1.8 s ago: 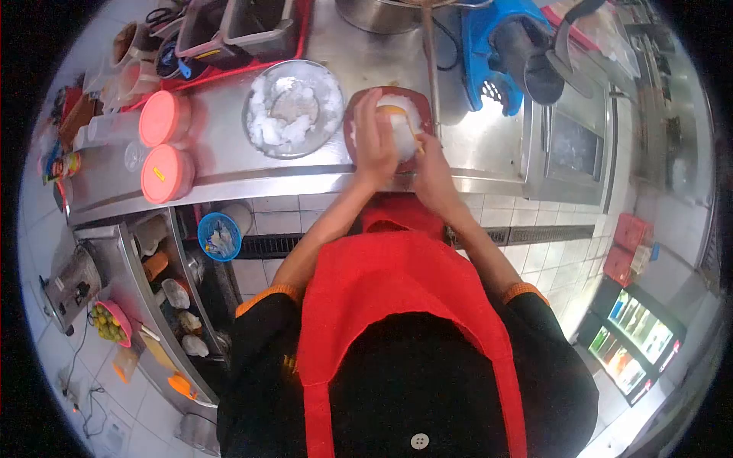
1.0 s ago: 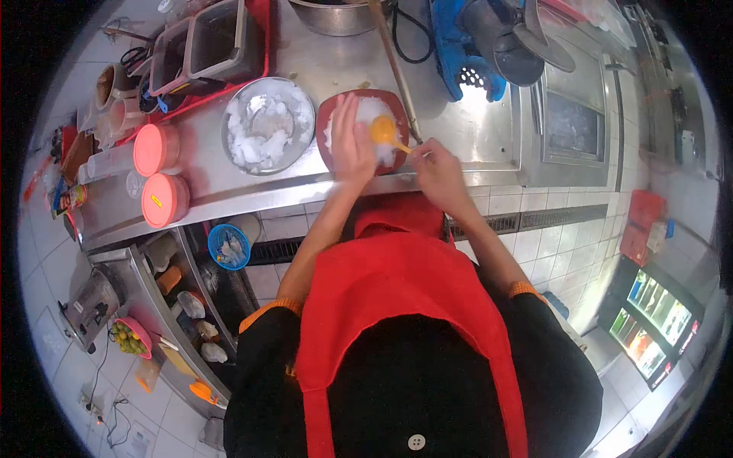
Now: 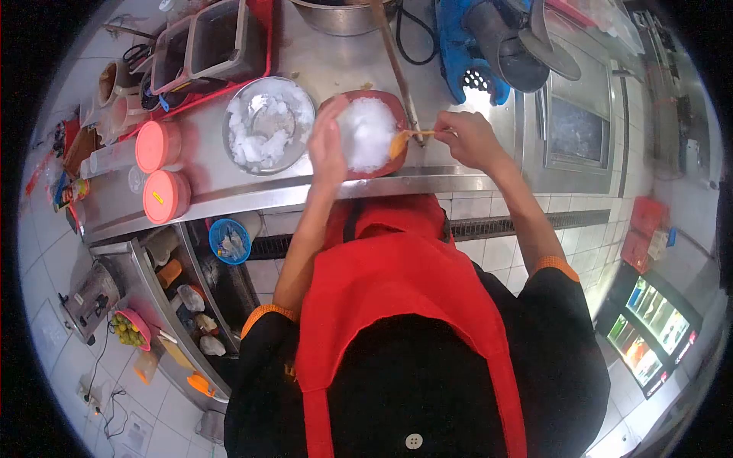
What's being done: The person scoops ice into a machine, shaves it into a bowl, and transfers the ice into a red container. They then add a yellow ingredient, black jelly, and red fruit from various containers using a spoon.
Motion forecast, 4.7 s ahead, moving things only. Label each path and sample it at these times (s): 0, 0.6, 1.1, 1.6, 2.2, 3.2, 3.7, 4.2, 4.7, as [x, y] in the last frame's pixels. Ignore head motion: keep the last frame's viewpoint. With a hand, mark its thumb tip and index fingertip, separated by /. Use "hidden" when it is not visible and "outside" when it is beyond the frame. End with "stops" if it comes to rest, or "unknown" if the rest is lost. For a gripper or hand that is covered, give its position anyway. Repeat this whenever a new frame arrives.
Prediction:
orange plastic spoon: [409, 137] [358, 95] [268, 159] [363, 108] [399, 94] [352, 99] [369, 118] [364, 125] [416, 130]
left hand: [335, 114]/[342, 95] [266, 156]/[261, 145] [257, 163]/[233, 153] [283, 140]/[272, 113] [353, 129]/[341, 113] [320, 142]/[312, 130] [357, 152]/[333, 123] [319, 154]/[319, 130] [367, 151]/[361, 125]
right hand: [434, 130]/[437, 126] [388, 97]/[389, 93] [284, 166]/[288, 162] [386, 132]/[378, 117] [429, 114]/[428, 107] [364, 85]/[369, 76] [385, 99]/[395, 97] [364, 105]/[371, 93] [444, 130]/[444, 137]

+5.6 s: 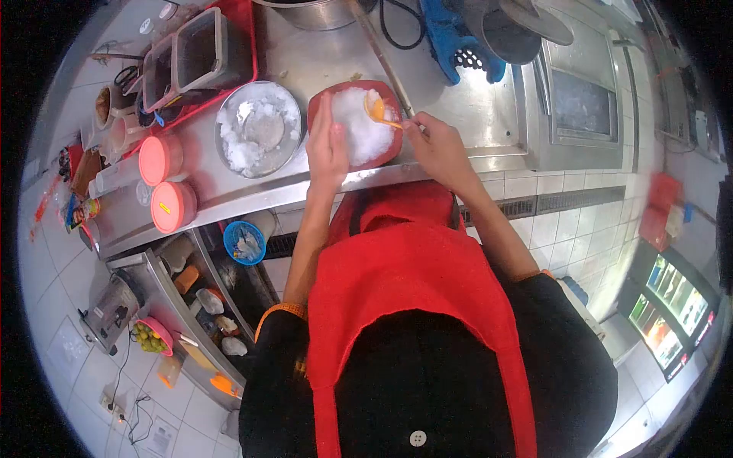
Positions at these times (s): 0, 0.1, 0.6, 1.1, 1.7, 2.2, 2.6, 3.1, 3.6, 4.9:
orange plastic spoon: [384, 117] [373, 124] [380, 111] [383, 115] [372, 119] [336, 131] [342, 156] [375, 125] [355, 107] [246, 165]
left hand: [346, 122]/[339, 95] [346, 122]/[338, 93] [360, 120]/[347, 107] [350, 127]/[347, 116] [321, 165]/[307, 140] [306, 156]/[315, 143] [318, 148]/[324, 142] [336, 153]/[324, 124] [315, 163]/[302, 136] [216, 167]/[240, 148]
right hand: [407, 122]/[410, 126] [398, 126]/[403, 128] [398, 137]/[400, 126] [403, 139]/[405, 131] [393, 139]/[395, 137] [365, 156]/[365, 139] [365, 195]/[364, 157] [406, 128]/[402, 123] [385, 101]/[384, 98] [264, 183]/[262, 172]

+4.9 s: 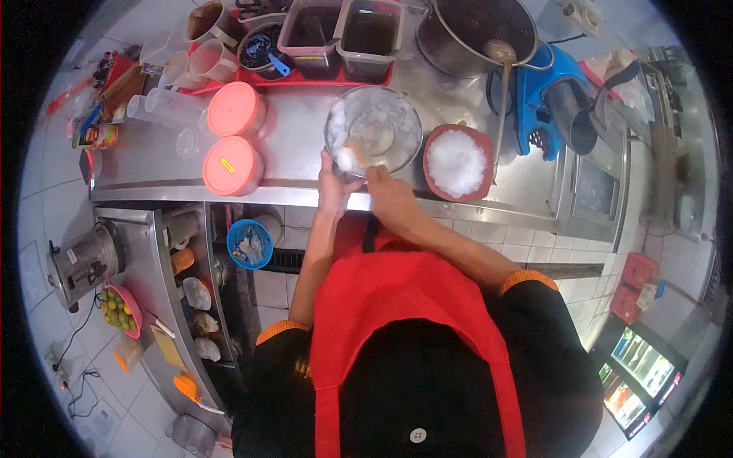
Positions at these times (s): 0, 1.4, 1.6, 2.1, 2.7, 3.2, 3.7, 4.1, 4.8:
orange plastic spoon: [361, 158] [503, 164] [501, 167] [490, 172] [482, 144] [482, 148] [493, 158] [491, 154] [494, 168]
left hand: [323, 146]/[346, 141] [478, 147]/[481, 135] [466, 134]/[471, 125] [462, 132]/[465, 117] [459, 136]/[453, 117] [465, 135]/[459, 118] [468, 152]/[462, 141] [462, 164]/[456, 154] [456, 174]/[454, 162]
right hand: [375, 182]/[375, 172] [505, 189]/[507, 180] [514, 186]/[511, 185] [506, 185]/[502, 185] [500, 145]/[498, 140] [499, 147]/[500, 145] [508, 164]/[507, 166] [507, 158]/[504, 158] [511, 180]/[506, 183]

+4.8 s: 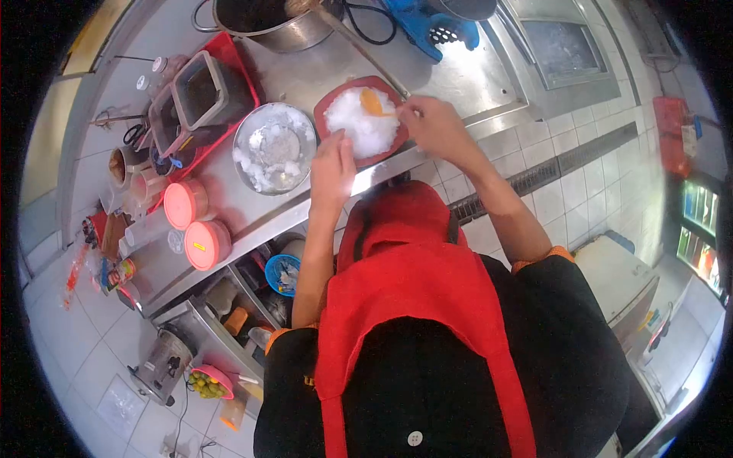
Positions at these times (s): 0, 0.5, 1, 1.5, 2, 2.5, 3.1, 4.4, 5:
orange plastic spoon: [378, 108] [404, 122] [375, 149] [388, 124] [428, 132] [411, 139] [376, 122] [400, 135] [377, 147]
left hand: [349, 140]/[346, 128] [347, 137]/[348, 118] [342, 129]/[354, 111] [349, 136]/[355, 111] [390, 134]/[397, 114] [380, 123]/[382, 115] [358, 120]/[360, 108] [343, 91]/[363, 71] [349, 98]/[363, 72]
right hand: [403, 107]/[407, 111] [418, 140]/[417, 141] [369, 176]/[369, 168] [407, 142]/[401, 139] [447, 158]/[439, 149] [428, 160]/[422, 152] [401, 139]/[396, 131] [411, 153]/[408, 147] [404, 157]/[404, 146]

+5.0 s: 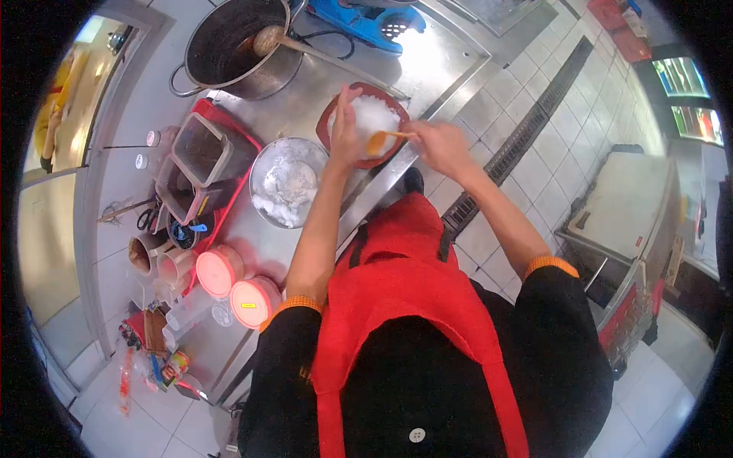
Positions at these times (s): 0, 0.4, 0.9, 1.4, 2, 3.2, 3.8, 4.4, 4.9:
orange plastic spoon: [386, 139] [399, 128] [382, 117] [350, 127] [292, 148] [598, 205] [597, 156] [424, 90] [425, 53]
round shallow metal bowl: [291, 183] [291, 183] [291, 183] [296, 184] [303, 197] [580, 181] [590, 172] [421, 40] [401, 24]
left hand: [346, 102]/[345, 80] [330, 108]/[330, 87] [309, 124]/[318, 105] [282, 221]/[271, 220] [258, 233]/[262, 217] [566, 131]/[549, 130] [390, 254]/[385, 253] [373, 286]/[372, 283] [389, 283]/[388, 279]
right hand: [413, 137]/[409, 127] [423, 124]/[418, 118] [414, 111]/[412, 112] unknown

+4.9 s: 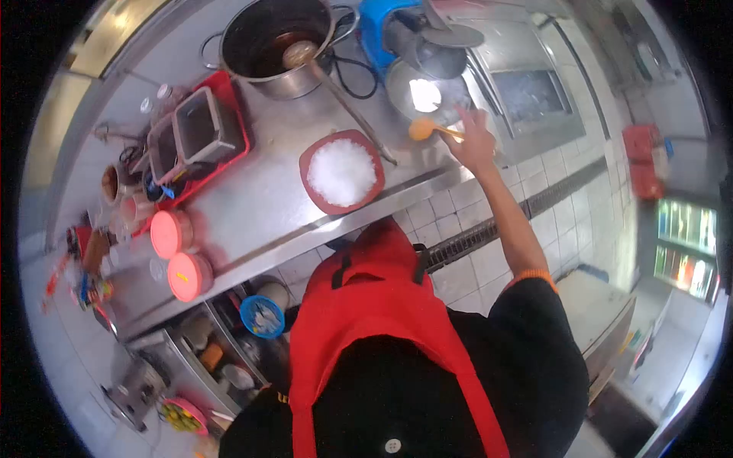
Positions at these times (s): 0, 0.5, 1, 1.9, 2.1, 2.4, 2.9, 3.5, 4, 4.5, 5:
red square bowl of shaved ice: [341, 172] [341, 172] [332, 173] [245, 228] [224, 228] [223, 221] [218, 229] [177, 260] [160, 277] [156, 266] [151, 258]
orange plastic spoon: [433, 129] [448, 95] [446, 103] [446, 103] [446, 103] [446, 103] [446, 103] hidden hidden hidden hidden
blue-handled spoon: [167, 191] [167, 191] [167, 191] [161, 186] [143, 185] [143, 178] [160, 187] [144, 183] [147, 185] [170, 184] [159, 179]
left hand: [310, 312]/[311, 308] [305, 253]/[300, 246] [306, 259]/[298, 246] [222, 243]/[233, 237] [204, 238]/[218, 243] [202, 220]/[215, 221] [200, 219]/[211, 213] [160, 266]/[172, 264] [142, 293]/[153, 290] [136, 289]/[147, 286] [131, 283]/[141, 280]
right hand: [447, 128]/[455, 104] [458, 125]/[462, 110] [371, 168]/[361, 152] [152, 197]/[160, 193] [133, 199]/[135, 192] [140, 198]/[134, 193] [141, 200]/[143, 198] [140, 199]/[141, 194] [144, 199]/[145, 195] [157, 189]/[161, 185] [149, 184]/[150, 181]

